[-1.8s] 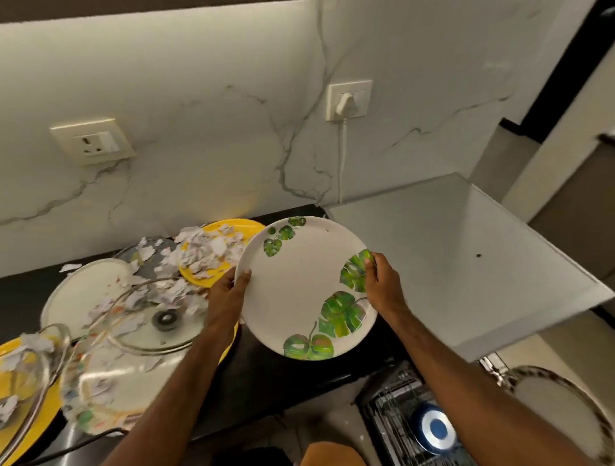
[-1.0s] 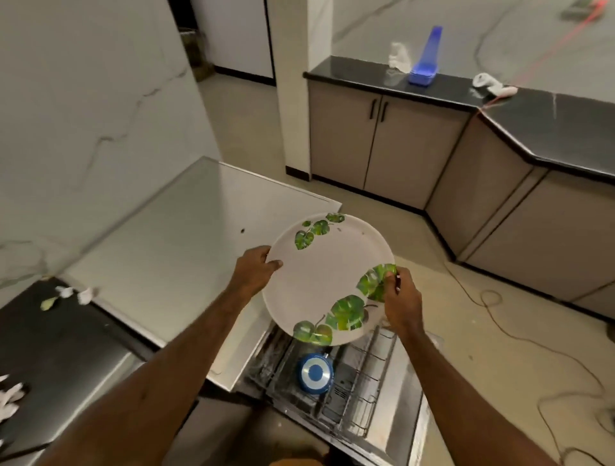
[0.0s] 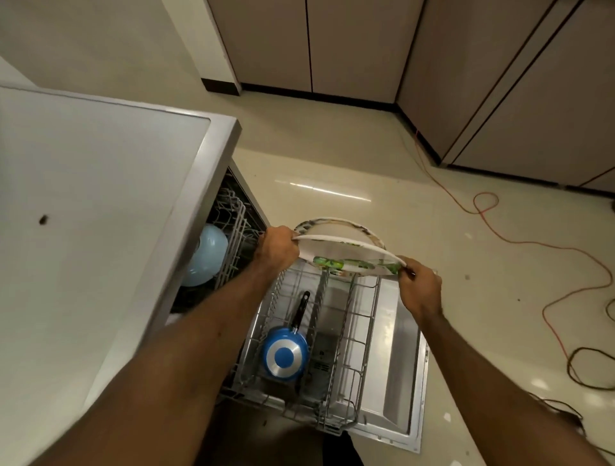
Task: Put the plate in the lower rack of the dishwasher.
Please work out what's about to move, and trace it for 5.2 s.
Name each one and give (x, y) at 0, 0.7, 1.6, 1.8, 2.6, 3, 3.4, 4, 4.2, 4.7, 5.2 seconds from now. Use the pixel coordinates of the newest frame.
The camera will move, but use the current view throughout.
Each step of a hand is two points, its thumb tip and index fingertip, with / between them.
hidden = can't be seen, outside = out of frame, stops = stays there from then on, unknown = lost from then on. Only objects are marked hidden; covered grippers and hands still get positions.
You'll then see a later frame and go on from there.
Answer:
white plate with green leaf print: (350, 256) (344, 255) (340, 253) (337, 250) (340, 260) (340, 260) hidden hidden hidden hidden hidden
left hand: (292, 243)/(295, 243) (296, 245)/(300, 239) (305, 267)/(303, 239) (308, 268)/(308, 237) (229, 281)/(211, 215) outside outside outside outside outside outside
right hand: (405, 272)/(395, 258) (394, 268)/(388, 256) (375, 271)/(379, 250) (376, 268)/(379, 248) (200, 262)/(207, 208) outside outside outside outside outside outside

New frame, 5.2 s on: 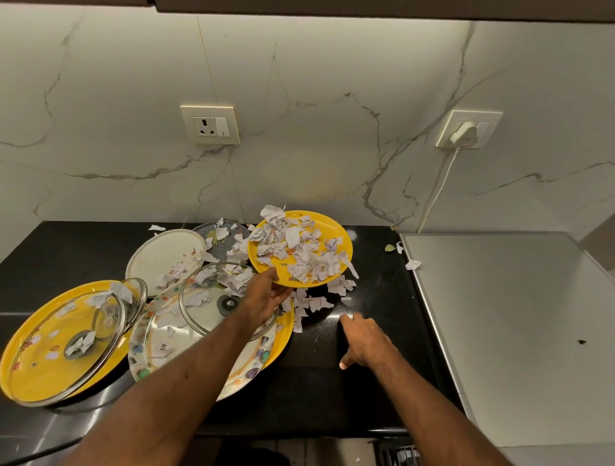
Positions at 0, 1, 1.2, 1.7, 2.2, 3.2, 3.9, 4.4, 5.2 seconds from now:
small yellow plate: (300, 248) (308, 281) (269, 282) (202, 325) (140, 325) (136, 325) (118, 287) (170, 284) (442, 323)
pile of torn paper scraps: (296, 247) (305, 269) (266, 268) (214, 261) (250, 259) stops
left hand: (283, 281)/(283, 273) (254, 303)/(261, 300) (209, 302)/(222, 303) (107, 335)/(123, 336) (35, 364)/(65, 368) (24, 340)/(47, 344) (42, 325)/(62, 323) (85, 298)/(104, 298) (404, 292)/(400, 282)
right hand: (342, 366)/(344, 321) (270, 321)/(264, 305) (235, 325)/(224, 313) (151, 321)/(138, 296) (61, 353)/(61, 339) (157, 297)/(167, 271) (231, 266)/(225, 269) (248, 264)/(255, 251) (516, 354)/(509, 351)

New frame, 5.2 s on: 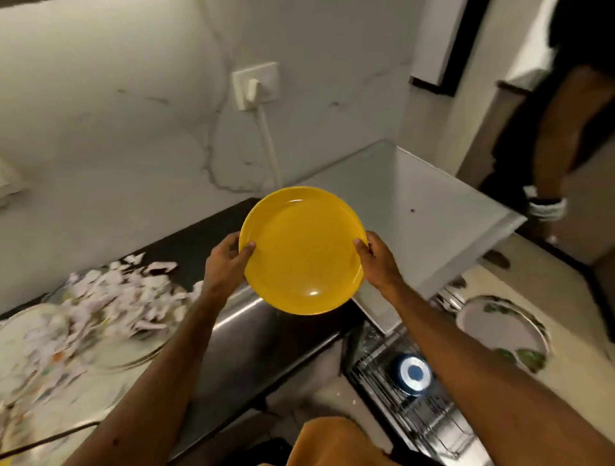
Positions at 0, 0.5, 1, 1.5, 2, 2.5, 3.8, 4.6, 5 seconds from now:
small yellow plate: (304, 250) (474, 293) (526, 325) (510, 342) (503, 346) (501, 347) (488, 332) stops
left hand: (254, 243)/(251, 237) (445, 271)/(439, 263) (501, 286)/(501, 285) (485, 305)/(485, 307) (477, 315)/(475, 315) (484, 317)/(478, 314) (488, 334)/(483, 316) (436, 281)/(437, 248) (310, 301)/(299, 268)
right hand: (357, 242)/(355, 243) (552, 319)/(550, 313) (584, 362)/(576, 358) (556, 375)/(550, 365) (544, 376)/(539, 366) (543, 372)/(541, 366) (520, 359)/(525, 350) (445, 262)/(434, 241) (324, 288)/(307, 267)

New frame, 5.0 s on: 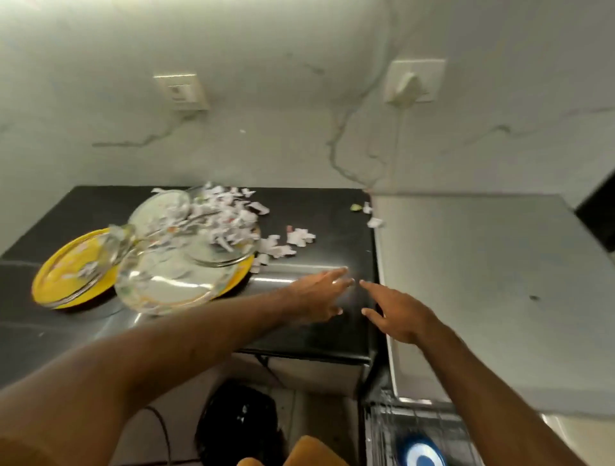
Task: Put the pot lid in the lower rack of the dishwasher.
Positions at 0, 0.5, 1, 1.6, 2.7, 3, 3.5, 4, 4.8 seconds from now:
glass pot lid with steel rim: (219, 238) (219, 238) (225, 241) (222, 232) (171, 209) (178, 203) (239, 206) (364, 278) outside
pile of torn paper scraps: (226, 217) (226, 217) (226, 217) (231, 215) (198, 230) (207, 232) stops
left hand: (341, 309)/(352, 275) (213, 272)/(211, 269) (200, 248)/(202, 253) (187, 243)/(194, 239) (133, 212)/(135, 219) (141, 209)/(142, 211) (204, 216)/(213, 217) (328, 260)/(329, 271) outside
right hand: (364, 308)/(363, 280) (265, 293)/(276, 263) (263, 294)/(278, 266) (231, 218)/(248, 202) (175, 251)/(182, 221) (204, 251)/(214, 238) (263, 219)/(256, 226) (393, 306)/(385, 307) outside

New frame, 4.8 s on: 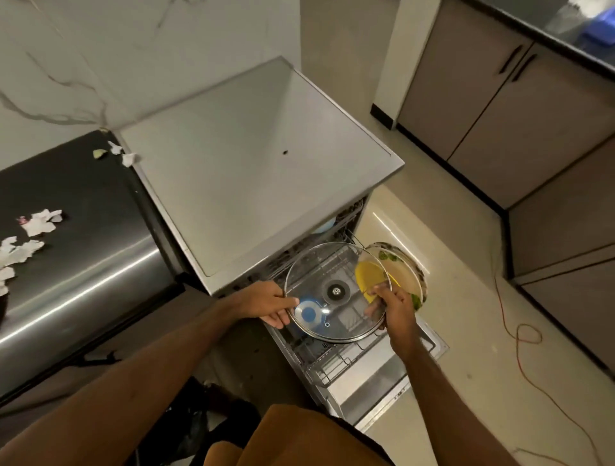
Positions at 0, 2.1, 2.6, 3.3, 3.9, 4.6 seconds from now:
glass pot lid with steel rim: (337, 291) (273, 274) hidden hidden hidden hidden
left hand: (297, 300)/(288, 311) (286, 298)/(289, 272) (306, 285)/(315, 250) (129, 266)/(111, 218) outside outside
right hand: (379, 288)/(370, 297) (306, 288)/(307, 289) (310, 262)/(325, 241) (116, 247)/(130, 217) (15, 336)/(25, 303) (18, 339)/(27, 304)

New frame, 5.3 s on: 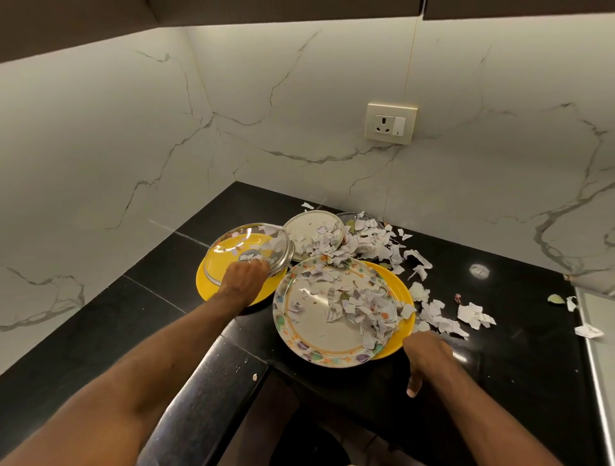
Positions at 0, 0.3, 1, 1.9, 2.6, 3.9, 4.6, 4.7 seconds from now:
glass pot lid with steel rim: (247, 254) (295, 240) (392, 314) (397, 338) (407, 318) (429, 275) (412, 279) (411, 282)
left hand: (258, 271)/(259, 268) (305, 265)/(306, 260) (409, 350)/(408, 335) (385, 300)/(382, 287) (384, 276)/(392, 275) (417, 246)/(423, 239) (400, 245)/(406, 246) (398, 244)/(405, 246)
right hand: (412, 392)/(415, 357) (398, 344)/(413, 339) (416, 323)/(421, 314) (430, 353)/(435, 340) (447, 350)/(444, 337) (408, 319)/(433, 306) (439, 333)/(458, 320) (437, 327)/(455, 324)

